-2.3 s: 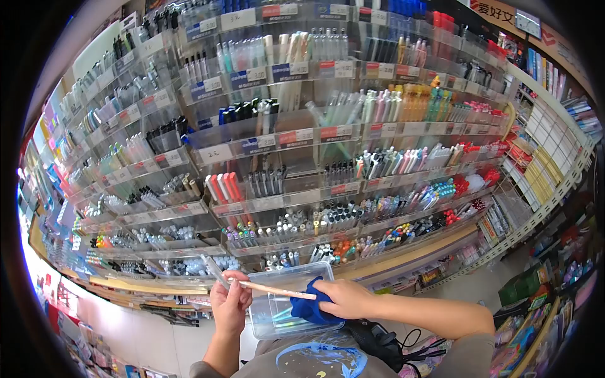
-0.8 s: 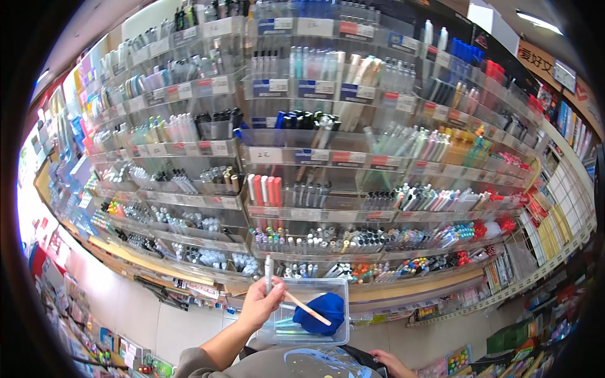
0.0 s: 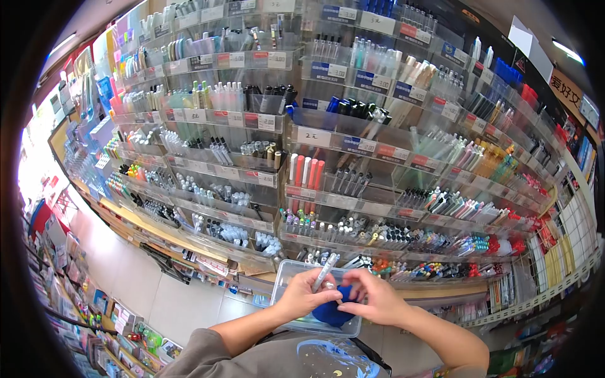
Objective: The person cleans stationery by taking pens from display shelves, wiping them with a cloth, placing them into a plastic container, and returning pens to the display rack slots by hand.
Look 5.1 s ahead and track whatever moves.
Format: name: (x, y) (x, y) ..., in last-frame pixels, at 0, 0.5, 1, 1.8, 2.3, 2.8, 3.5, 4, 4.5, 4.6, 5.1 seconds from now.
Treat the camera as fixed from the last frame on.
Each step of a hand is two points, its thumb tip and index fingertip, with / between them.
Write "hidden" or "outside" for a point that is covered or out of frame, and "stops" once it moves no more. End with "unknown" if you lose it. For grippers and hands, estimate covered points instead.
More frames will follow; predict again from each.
beige pen: (338, 299) (386, 217) (374, 235) (374, 237) hidden hidden hidden hidden hidden hidden hidden
pale mint pen with clear cap: (324, 273) (297, 272) (304, 278) (316, 286) (339, 282) (438, 122) (413, 125) (412, 128) (407, 137) stops
left hand: (339, 295)/(333, 288) (310, 282)/(309, 281) (313, 287)/(314, 288) (322, 298)/(324, 297) (324, 302)/(326, 299) (305, 317)/(304, 304) (298, 318)/(304, 306) (293, 315)/(293, 313) (278, 289)/(276, 284) (275, 288)/(274, 283) (282, 285)/(285, 276)
right hand: (343, 303)/(346, 280) (397, 214)/(411, 196) (379, 230)/(378, 223) (339, 290)/(338, 277) (357, 270)/(357, 268) (461, 108)/(460, 113) (413, 117)/(417, 124) (409, 128)/(415, 124) (366, 231)/(369, 222) (345, 267)/(345, 256) (327, 270)/(325, 271)

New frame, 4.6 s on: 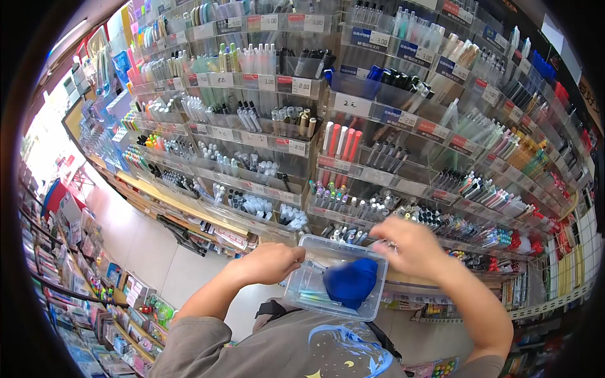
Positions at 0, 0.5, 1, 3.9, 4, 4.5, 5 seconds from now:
teal gradient pen: (316, 266) (323, 255) (338, 250) hidden hidden hidden hidden
left hand: (299, 265)/(297, 260) (307, 263)/(311, 253) (310, 263)/(312, 254) unknown
right hand: (377, 248)/(378, 236) (355, 249)/(353, 250) (370, 242)/(367, 240) unknown

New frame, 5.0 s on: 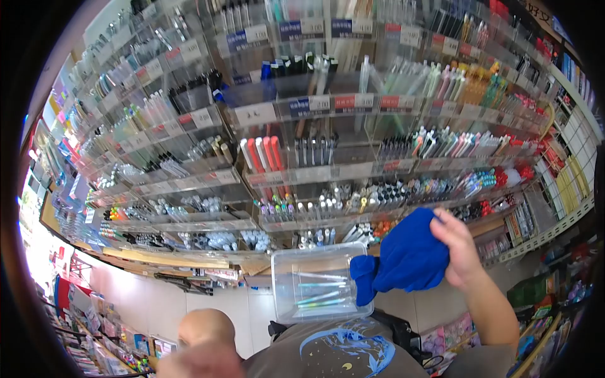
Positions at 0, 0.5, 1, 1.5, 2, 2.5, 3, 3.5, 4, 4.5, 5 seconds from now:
blue cloth: hidden (380, 279) (373, 290) (406, 261) (411, 158) (400, 145) (398, 163) (386, 164) (327, 162) (292, 170) (280, 173)
white translucent pen: (321, 275) hidden hidden hidden (325, 97) (370, 52) outside outside (110, 83) (92, 113) (70, 117)
pale green pen: (322, 284) hidden hidden hidden hidden hidden (353, 37) (244, 29) (168, 83) (155, 101) (146, 90)

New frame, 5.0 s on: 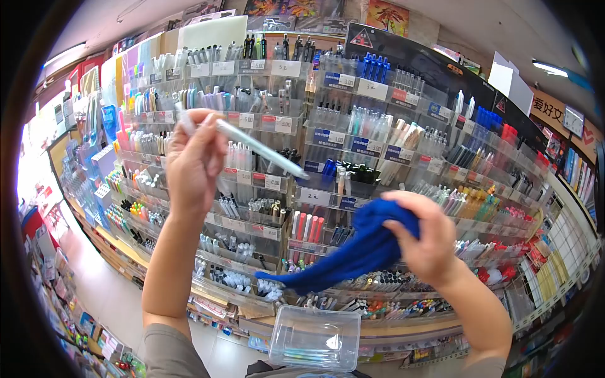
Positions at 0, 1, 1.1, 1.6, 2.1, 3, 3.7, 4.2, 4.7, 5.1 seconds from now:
blue cloth: (359, 248) (442, 329) (441, 327) (439, 329) (427, 338) (416, 334) (406, 307) (368, 309) (382, 324) (370, 315)
white translucent pen: (186, 122) (406, 156) (405, 163) (416, 140) (422, 151) (406, 181) (400, 193) stops
pale green pen: (261, 148) (398, 191) (395, 194) hidden hidden hidden hidden hidden hidden hidden
left hand: (205, 118)/(216, 113) (407, 169)/(400, 171) (404, 177)/(395, 178) (427, 142)/(418, 150) (434, 125)/(434, 137) (410, 185)/(412, 177) (394, 314)/(395, 295) (355, 296)/(358, 282) (362, 310)/(363, 303) (360, 306)/(359, 307)
right hand: (385, 224)/(400, 198) (449, 317)/(479, 301) (446, 318)/(475, 302) (442, 319)/(469, 302) (426, 329)/(450, 311) (412, 325)/(430, 306) (426, 278)/(427, 271) (396, 300)/(394, 293) (396, 305)/(395, 295) (398, 311)/(404, 300)

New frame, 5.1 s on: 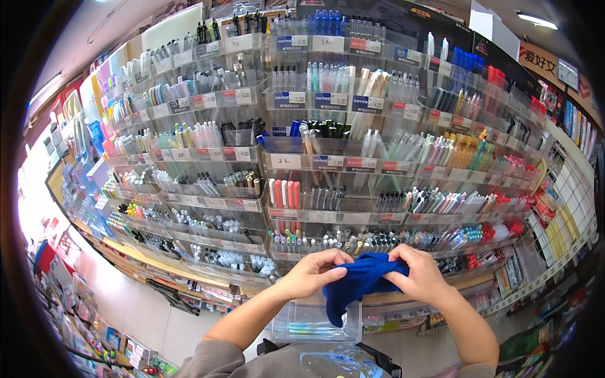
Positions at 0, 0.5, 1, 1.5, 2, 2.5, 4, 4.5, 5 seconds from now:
blue cloth: (357, 281) (364, 280) (378, 277) (379, 274) (381, 288) (400, 289) (403, 304) (390, 314) (385, 314)
left hand: (345, 272)/(344, 273) (335, 278)/(340, 282) (347, 265)/(342, 267) (359, 198)/(351, 206) (378, 205)/(368, 205) (391, 167)/(399, 158) (424, 140)/(422, 135) (420, 141)/(418, 138) (416, 147)/(411, 141)
right hand: (389, 275)/(393, 262) (389, 259)/(402, 252) (425, 233)/(404, 230) (392, 271)/(384, 251) (372, 287)/(369, 260) (381, 301)/(370, 282) (383, 319)/(378, 312) (370, 325)/(368, 317) (368, 327)/(371, 318)

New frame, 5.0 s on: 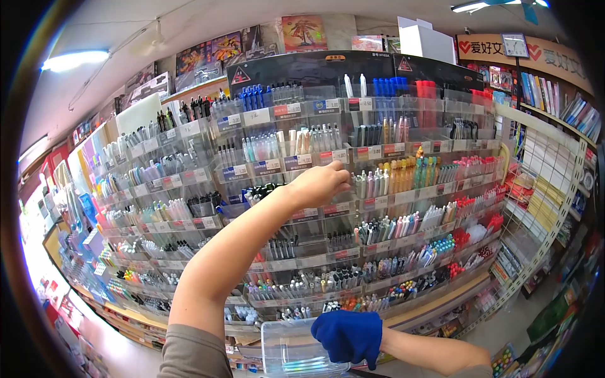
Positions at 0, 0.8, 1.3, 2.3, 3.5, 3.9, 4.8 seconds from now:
blue cloth: (348, 337) (345, 338) (345, 340) (327, 321) (325, 307) (323, 305) (330, 292)
bunch of pastel green pens: hidden (328, 189) (326, 188) (321, 187) (312, 170) (300, 198) (271, 267)
left hand: (345, 187)/(343, 183) (330, 173)/(331, 171) (341, 187)/(333, 181) (338, 159)/(327, 153) (327, 145)/(313, 137) (335, 160)/(318, 155) (264, 248)/(255, 245)
right hand: (333, 351)/(336, 343) (328, 341)/(327, 339) (327, 348)/(327, 342) (338, 357)/(312, 337) (331, 343)/(324, 338) (317, 339)/(316, 331) (306, 321)/(298, 306)

